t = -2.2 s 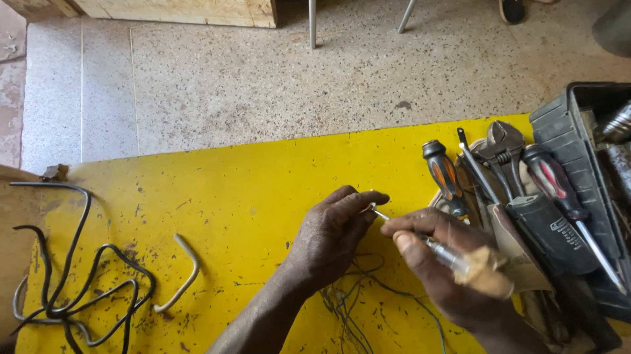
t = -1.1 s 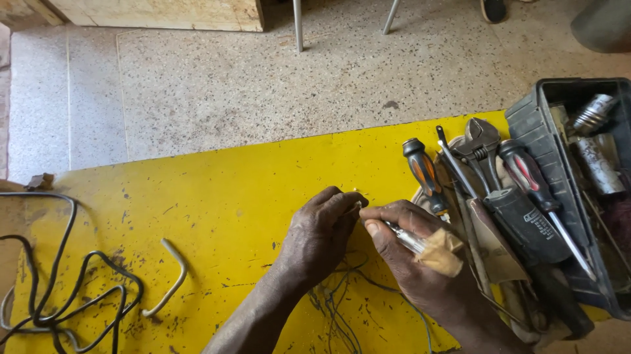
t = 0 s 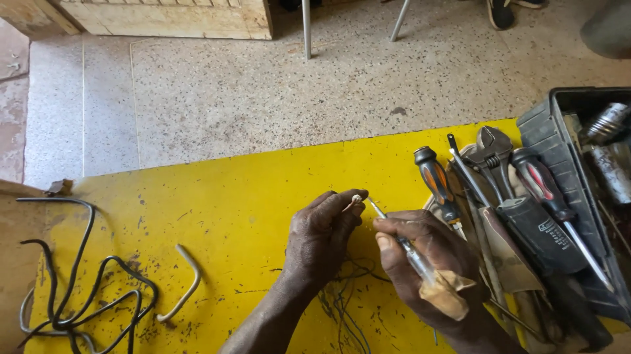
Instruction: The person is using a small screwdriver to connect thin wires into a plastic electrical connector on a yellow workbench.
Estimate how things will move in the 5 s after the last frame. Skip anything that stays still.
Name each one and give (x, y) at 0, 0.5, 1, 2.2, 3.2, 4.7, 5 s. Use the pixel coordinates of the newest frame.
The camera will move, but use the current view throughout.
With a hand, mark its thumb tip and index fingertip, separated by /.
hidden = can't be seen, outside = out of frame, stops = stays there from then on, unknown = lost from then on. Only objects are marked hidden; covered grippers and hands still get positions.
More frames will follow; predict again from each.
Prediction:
clear tester screwdriver with taped handle: (419, 264) (439, 257) (441, 246) (437, 253) (426, 259) (446, 263) (427, 240)
white plastic connector with thin wires: (356, 200) (366, 204) (377, 217) (365, 207) (361, 201) (371, 208) (373, 207)
left hand: (360, 207)/(364, 194) (366, 211)/(372, 198) (374, 223)/(372, 222) (364, 212)/(369, 203) (364, 210)/(374, 216) (374, 216)/(385, 212) (381, 222)/(383, 208)
right hand: (384, 241)/(377, 227) (395, 240)/(393, 227) (397, 237)/(382, 232) (393, 235)/(380, 228) (385, 238)/(374, 228) (404, 233)/(392, 218) (394, 225)/(390, 203)

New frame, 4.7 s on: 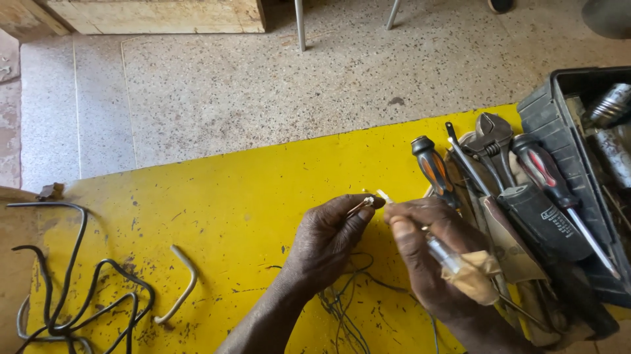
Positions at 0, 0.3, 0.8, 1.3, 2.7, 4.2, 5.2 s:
clear tester screwdriver with taped handle: (446, 256) (427, 232) (438, 229) (419, 229) (451, 200) (412, 212) (411, 208)
white plastic connector with thin wires: (368, 201) (370, 199) (362, 201) (376, 213) (371, 212) (370, 210) (354, 198)
left hand: (372, 209)/(383, 204) (378, 214)/(381, 200) (363, 209)/(379, 209) (377, 221)/(366, 227) (370, 218)/(362, 227) (367, 217)/(362, 226) (348, 202)/(345, 221)
right hand: (402, 226)/(389, 211) (392, 217)/(387, 195) (387, 215)/(393, 206) (384, 219)/(374, 211) (418, 205)/(416, 200) (379, 214)/(387, 211) (378, 205)/(382, 198)

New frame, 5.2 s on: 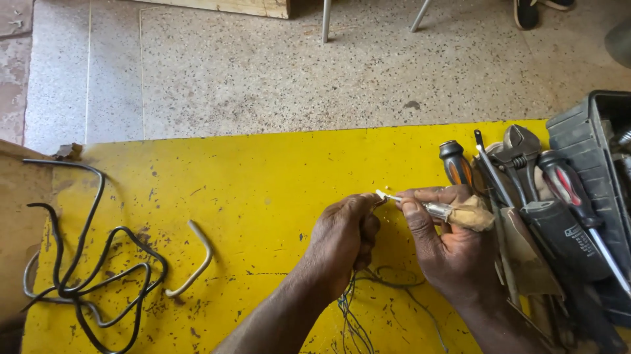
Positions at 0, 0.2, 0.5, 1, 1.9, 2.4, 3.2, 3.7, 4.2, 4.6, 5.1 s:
clear tester screwdriver with taped handle: (441, 210) (450, 208) (447, 218) (470, 202) (458, 196) (457, 184) (429, 202) (395, 229) (412, 199) (397, 208) (397, 208)
white plastic connector with thin wires: (381, 195) (384, 198) (390, 197) (397, 202) (408, 205) (399, 195) (401, 193) (340, 153) (355, 171) (355, 178) (377, 208)
left hand: (373, 198)/(369, 216) (385, 202)/(395, 203) (386, 202)/(398, 186) (377, 204)/(396, 199) (402, 215)/(392, 217) (395, 209)/(389, 207) (393, 206)/(384, 215) (328, 168)/(344, 179) (356, 182)/(348, 198) (359, 191)/(349, 190) (373, 211)/(374, 210)
right hand: (408, 204)/(410, 197) (418, 203)/(421, 201) (406, 218)/(402, 218) (439, 204)/(423, 189) (424, 209)/(413, 197) (434, 197)/(416, 188) (404, 206)/(397, 211) (386, 233)/(402, 234) (409, 219)/(415, 172) (417, 249)/(421, 247) (445, 271)/(446, 250)

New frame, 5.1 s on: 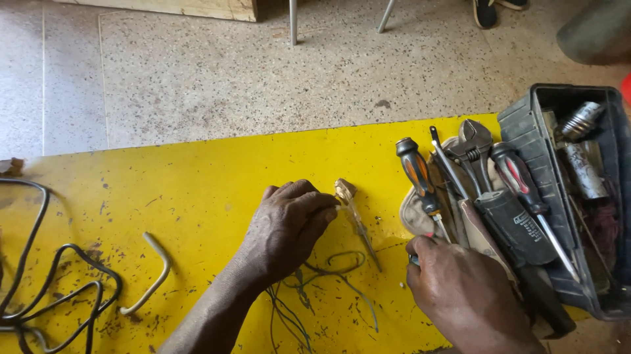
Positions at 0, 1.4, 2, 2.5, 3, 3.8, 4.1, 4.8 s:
white plastic connector with thin wires: (337, 207) (334, 211) (335, 223) (330, 233) (334, 240) (331, 246) stops
small metal blade knife: hidden (428, 199) (355, 230) (371, 240) (365, 268) (357, 238) (361, 235) (369, 242)
left hand: (333, 211)/(336, 210) (326, 219)/(328, 218) (330, 226)/(330, 227) (325, 231)/(329, 230) stops
right hand: (409, 266)/(410, 245) (447, 207)/(450, 190) (365, 241)/(363, 222) (349, 239)/(346, 219) (350, 239)/(346, 264) (366, 244)/(363, 227) (379, 235)/(356, 225) (372, 231)/(361, 235)

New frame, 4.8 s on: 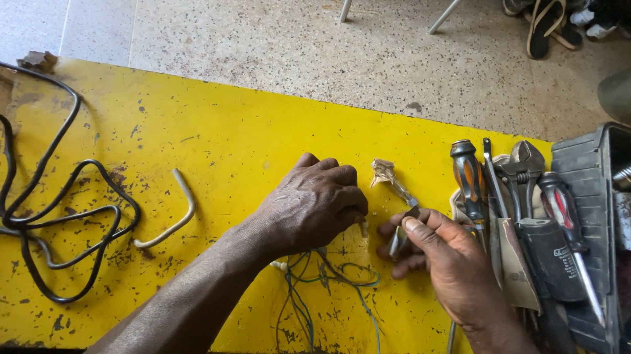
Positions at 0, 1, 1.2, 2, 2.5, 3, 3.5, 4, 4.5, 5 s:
white plastic connector with thin wires: (364, 227) (364, 227) (363, 227) (366, 217) (369, 212) (370, 217) (369, 217) (369, 215) (380, 222) (380, 220)
small metal blade knife: (401, 234) (419, 236) (430, 213) (389, 216) (382, 216) (379, 220) (378, 220) (376, 219) (388, 226) (388, 225)
left hand: (363, 214)/(359, 214) (362, 213)/(358, 215) (364, 214)/(361, 213) (363, 217)/(359, 213) (361, 217)/(359, 218) (360, 222)/(362, 221) (361, 222)/(362, 220) (364, 221)/(362, 218) (376, 224)/(373, 221) (376, 227)/(370, 222)
right hand: (408, 223)/(393, 225) (419, 223)/(395, 200) (421, 252)/(413, 181) (391, 233)/(388, 209) (387, 226)/(382, 207) (387, 231)/(384, 218) (384, 227)/(382, 216) (385, 228)/(380, 216) (397, 238)/(393, 221) (392, 236)/(390, 227)

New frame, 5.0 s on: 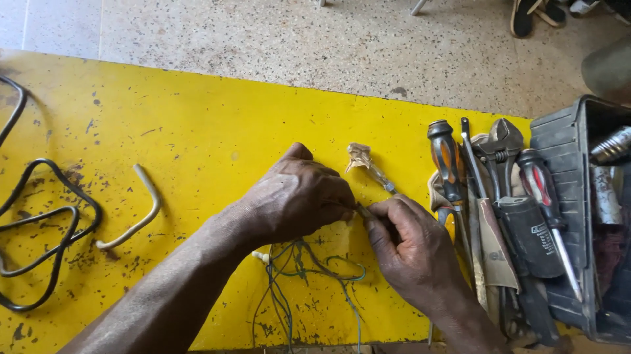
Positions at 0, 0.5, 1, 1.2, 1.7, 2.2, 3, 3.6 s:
left hand: (352, 215)/(347, 211) (350, 212)/(349, 208) (350, 212)/(349, 209) (350, 214)/(349, 209) (349, 214)/(349, 209) (350, 214)/(348, 209) (349, 205)/(350, 203) (345, 202)/(346, 202)
right hand: (369, 224)/(368, 215) (370, 220)/(371, 212) (369, 219)/(368, 211) (367, 219)/(367, 213) (365, 221)/(364, 210) (364, 220)/(365, 220) (365, 217)/(364, 201) (361, 217)/(360, 207)

